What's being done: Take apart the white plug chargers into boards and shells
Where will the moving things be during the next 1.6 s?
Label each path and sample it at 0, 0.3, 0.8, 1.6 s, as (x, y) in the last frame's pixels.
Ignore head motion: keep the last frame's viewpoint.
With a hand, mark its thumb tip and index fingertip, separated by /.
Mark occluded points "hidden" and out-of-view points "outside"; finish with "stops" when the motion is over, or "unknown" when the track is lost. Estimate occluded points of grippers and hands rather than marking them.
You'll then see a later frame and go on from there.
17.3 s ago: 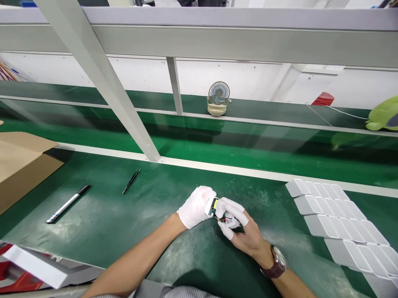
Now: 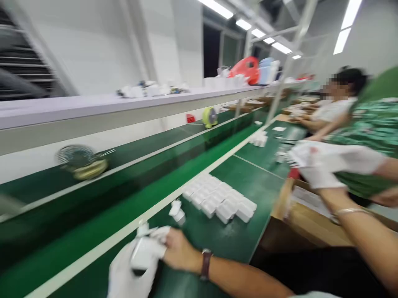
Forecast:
white plug charger: (143, 251) (152, 251) (155, 248) (139, 265)
left hand: (159, 248)/(147, 234) (158, 252)/(147, 235) (160, 251)/(150, 234) (119, 278)/(118, 268)
right hand: (164, 232)/(160, 226) (159, 243)/(154, 242) (161, 243)/(156, 241) (152, 276)/(138, 273)

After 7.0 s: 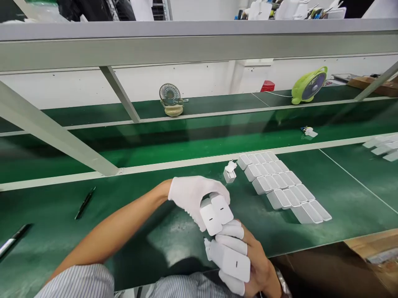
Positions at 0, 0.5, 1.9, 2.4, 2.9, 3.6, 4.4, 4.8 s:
white plug charger: (231, 262) (232, 263) hidden hidden (248, 242) (294, 232) (262, 219) (261, 220)
pair of white charger shells: (216, 213) (218, 216) (233, 213) (237, 212) (241, 204) (297, 173) outside outside
left hand: (202, 237)/(227, 207) (205, 238)/(230, 208) (218, 231)/(244, 206) (222, 228)/(247, 205) (233, 221)/(250, 199) (296, 187)/(296, 156) outside outside

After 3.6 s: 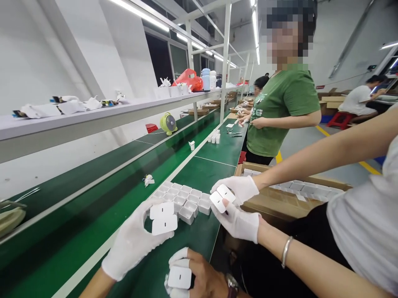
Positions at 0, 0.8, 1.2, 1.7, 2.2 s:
pair of white charger shells: (163, 218) (216, 200) (221, 198) (214, 194) (201, 178)
left hand: (171, 226)/(161, 201) (214, 197)/(221, 181) (221, 194)/(224, 191) (221, 201)/(219, 203) (198, 179)/(208, 169)
right hand: (231, 207)/(221, 203) (238, 221)/(232, 210) (235, 220)/(227, 215) (234, 224)/(224, 221) (233, 221)/(221, 217)

